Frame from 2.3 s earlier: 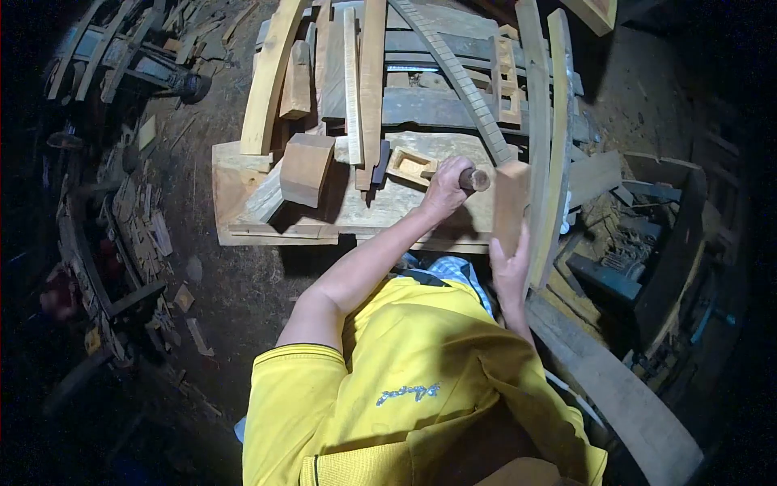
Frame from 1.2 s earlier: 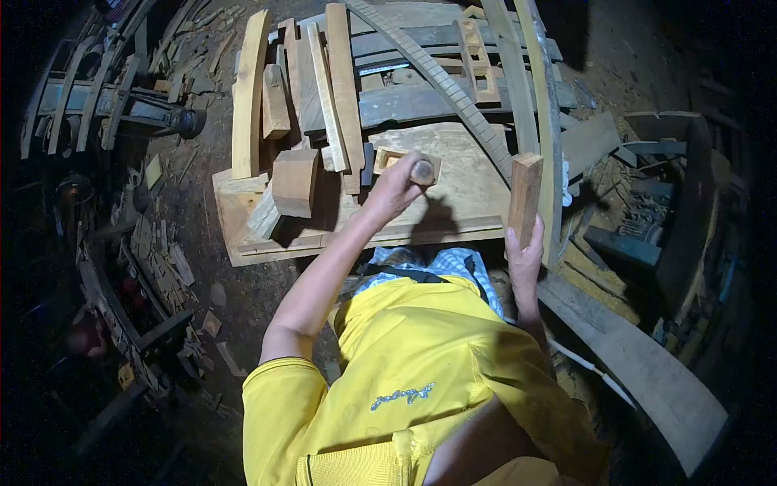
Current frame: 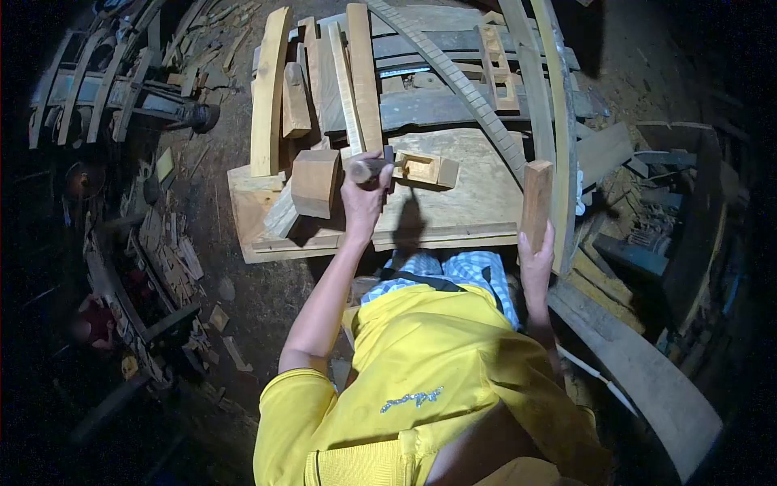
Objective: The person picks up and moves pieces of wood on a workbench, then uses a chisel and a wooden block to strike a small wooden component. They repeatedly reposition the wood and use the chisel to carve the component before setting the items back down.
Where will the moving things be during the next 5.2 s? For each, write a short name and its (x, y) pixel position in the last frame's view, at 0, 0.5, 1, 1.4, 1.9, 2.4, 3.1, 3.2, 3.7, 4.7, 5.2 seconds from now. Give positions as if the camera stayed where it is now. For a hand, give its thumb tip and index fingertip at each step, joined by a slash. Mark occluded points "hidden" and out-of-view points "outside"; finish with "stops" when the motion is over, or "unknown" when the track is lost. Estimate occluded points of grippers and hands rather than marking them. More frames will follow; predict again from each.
wooden-handled chisel: (374, 168) (373, 166) (385, 169) (387, 174) (370, 189) hidden hidden hidden hidden (383, 180) hidden
long wooden striking block: (535, 207) (525, 159) (410, 120) (324, 192) (356, 133) (337, 214) (363, 208) (358, 209) (362, 212) (397, 132) (377, 191)
left hand: (396, 170)/(383, 156) (391, 155)/(368, 160) (401, 166)/(384, 163) (388, 169)/(374, 168) (366, 184)/(357, 183) (402, 179)/(383, 172) (381, 192)/(357, 188) (378, 193)/(355, 190) (375, 199)/(358, 196) (386, 173)/(379, 170) (393, 187)/(378, 180)
right hand: (520, 234)/(545, 219) (521, 193)/(539, 168) (451, 149)/(423, 99) (359, 173)/(334, 169) (400, 157)/(355, 110) (383, 211)/(321, 193) (386, 200)/(340, 201) (383, 202)/(336, 203) (384, 208)/(341, 207) (438, 154)/(402, 103) (399, 190)/(345, 178)

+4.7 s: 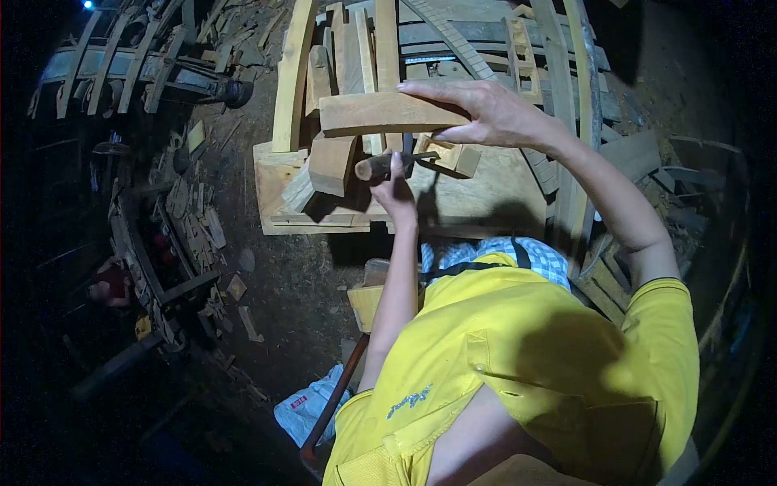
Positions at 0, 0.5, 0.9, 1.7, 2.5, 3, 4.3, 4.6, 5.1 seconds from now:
wooden-handled chisel: (393, 163) hidden hidden hidden (386, 184) hidden hidden hidden hidden
long wooden striking block: (395, 114) (378, 171) (355, 184) (365, 185) (356, 173) (373, 182) (372, 162) (375, 166) (362, 172)
left hand: (396, 155)/(391, 153) (405, 171)/(391, 163) (397, 175)/(379, 167) (389, 177)/(381, 173) (389, 174)/(379, 172) (391, 175)/(382, 173) (407, 166)/(388, 158) (400, 170)/(382, 166) (394, 174)/(382, 168)
right hand: (437, 138)/(399, 86) (400, 172)/(347, 156) (391, 178)/(344, 171) (393, 183)/(348, 176) (388, 175)/(344, 162) (382, 185)/(345, 175) (401, 167)/(352, 145) (407, 170)/(361, 153) (397, 176)/(351, 155)

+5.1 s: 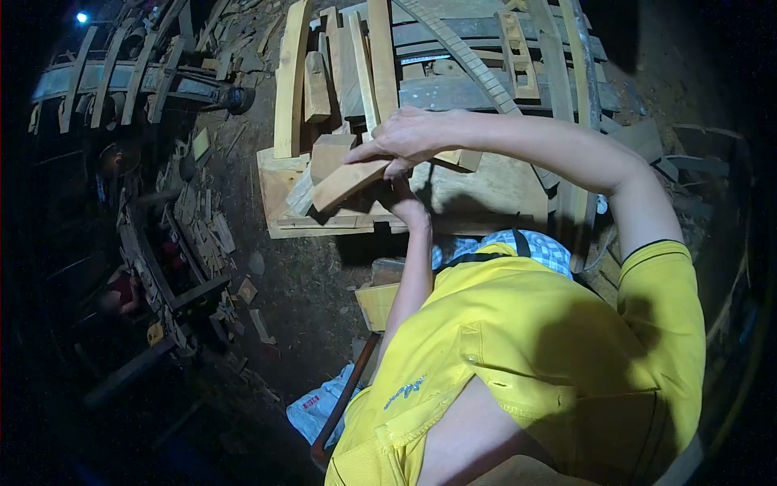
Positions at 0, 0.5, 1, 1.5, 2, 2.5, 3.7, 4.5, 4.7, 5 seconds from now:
wooden-handled chisel: hidden (386, 189) (389, 167) (410, 146) hidden hidden (484, 146) (490, 142) (490, 142) (398, 133)
long wooden striking block: (358, 175) (365, 175) (354, 124) (509, 83) (359, 149) (366, 173) (560, 109) (542, 137) (546, 135) (558, 123)
left hand: (392, 174)/(380, 169) (395, 175)/(391, 175) (400, 163)/(387, 157) (426, 144)/(412, 142) (412, 158)/(396, 149) (409, 170)/(389, 161) (500, 155)/(498, 135) (507, 154)/(507, 131) (503, 154)/(503, 132) (417, 126)/(405, 124)
right hand: (392, 178)/(347, 159) (392, 172)/(348, 164) (396, 144)/(356, 102) (526, 123)/(527, 73) (411, 156)/(358, 127) (401, 176)/(353, 154) (560, 144)/(573, 110) (539, 170)/(563, 134) (543, 168)/(561, 132) (554, 152)/(575, 122)

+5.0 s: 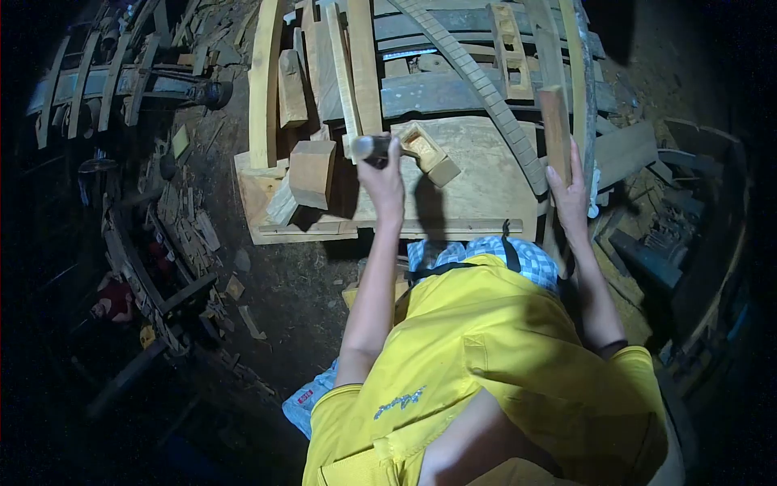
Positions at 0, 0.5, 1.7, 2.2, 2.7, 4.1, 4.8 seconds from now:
wooden-handled chisel: (380, 148) (387, 151) (365, 157) (392, 142) (378, 158) (387, 134) (464, 127)
long wooden striking block: (556, 136) (503, 110) (451, 73) (448, 89) (355, 137) (462, 157) (570, 203)
left hand: (402, 141)/(388, 137) (409, 146)/(391, 142) (382, 145)/(364, 144) (410, 136)/(390, 134) (393, 147)/(378, 143) (399, 131)/(392, 128) (493, 131)/(488, 110)
right hand: (550, 168)/(575, 137) (505, 158)/(529, 105) (466, 125)/(474, 67) (469, 140)/(474, 76) (388, 147)/(367, 105) (452, 180)/(456, 175) (555, 215)/(559, 214)

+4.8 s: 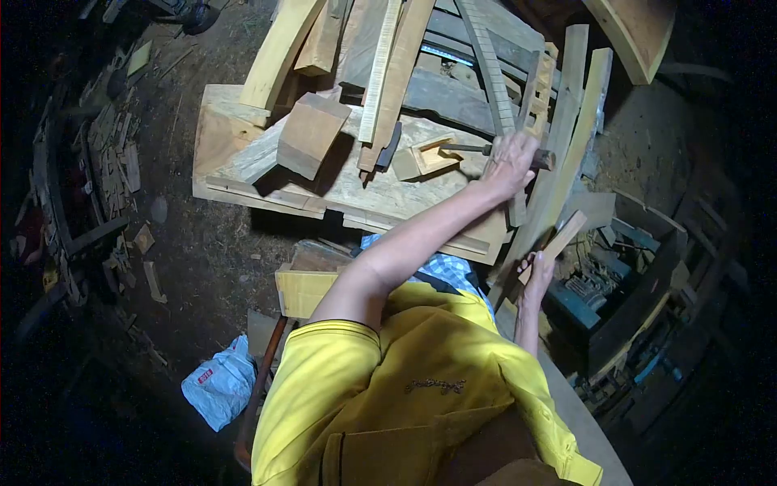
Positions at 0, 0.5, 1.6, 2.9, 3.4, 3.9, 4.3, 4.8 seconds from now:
long wooden striking block: (554, 245) (603, 220) (546, 164) (552, 165) (589, 174) (551, 184) (570, 192) (562, 194)
right hand: (540, 252)/(540, 252) (588, 224)/(587, 222) (543, 184)/(555, 178) (557, 188)/(566, 183) (575, 187)/(577, 182) (543, 203)/(557, 197) (549, 198)/(556, 193) (552, 205)/(559, 201)

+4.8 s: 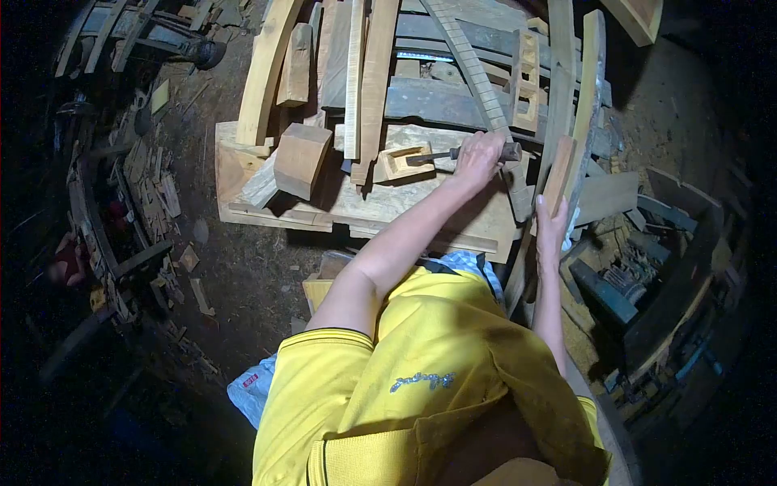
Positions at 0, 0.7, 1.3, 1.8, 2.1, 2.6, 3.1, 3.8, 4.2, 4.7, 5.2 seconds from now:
long wooden striking block: (556, 182) (567, 185) (537, 177) (562, 180) (560, 191) (557, 188) (582, 175) (533, 159) (577, 177) (537, 171) (576, 179)
left hand: (500, 158)/(499, 143) (492, 162)/(493, 147) (489, 160)/(489, 145) (495, 158)/(492, 145) (499, 154)/(498, 141) (506, 150)/(505, 134) (505, 143)/(503, 133) (501, 150)/(501, 137) (501, 149)/(500, 135) (504, 154)/(504, 140) (487, 144)/(483, 129)
right hand: (542, 196)/(556, 190) (552, 198)/(560, 192) (521, 196)/(536, 188) (545, 197)/(559, 190) (543, 207)/(554, 199) (543, 205)/(556, 197) (563, 187)/(570, 181) (528, 184)/(545, 171) (563, 194)/(574, 188) (528, 195)/(544, 186) (560, 194)/(569, 187)

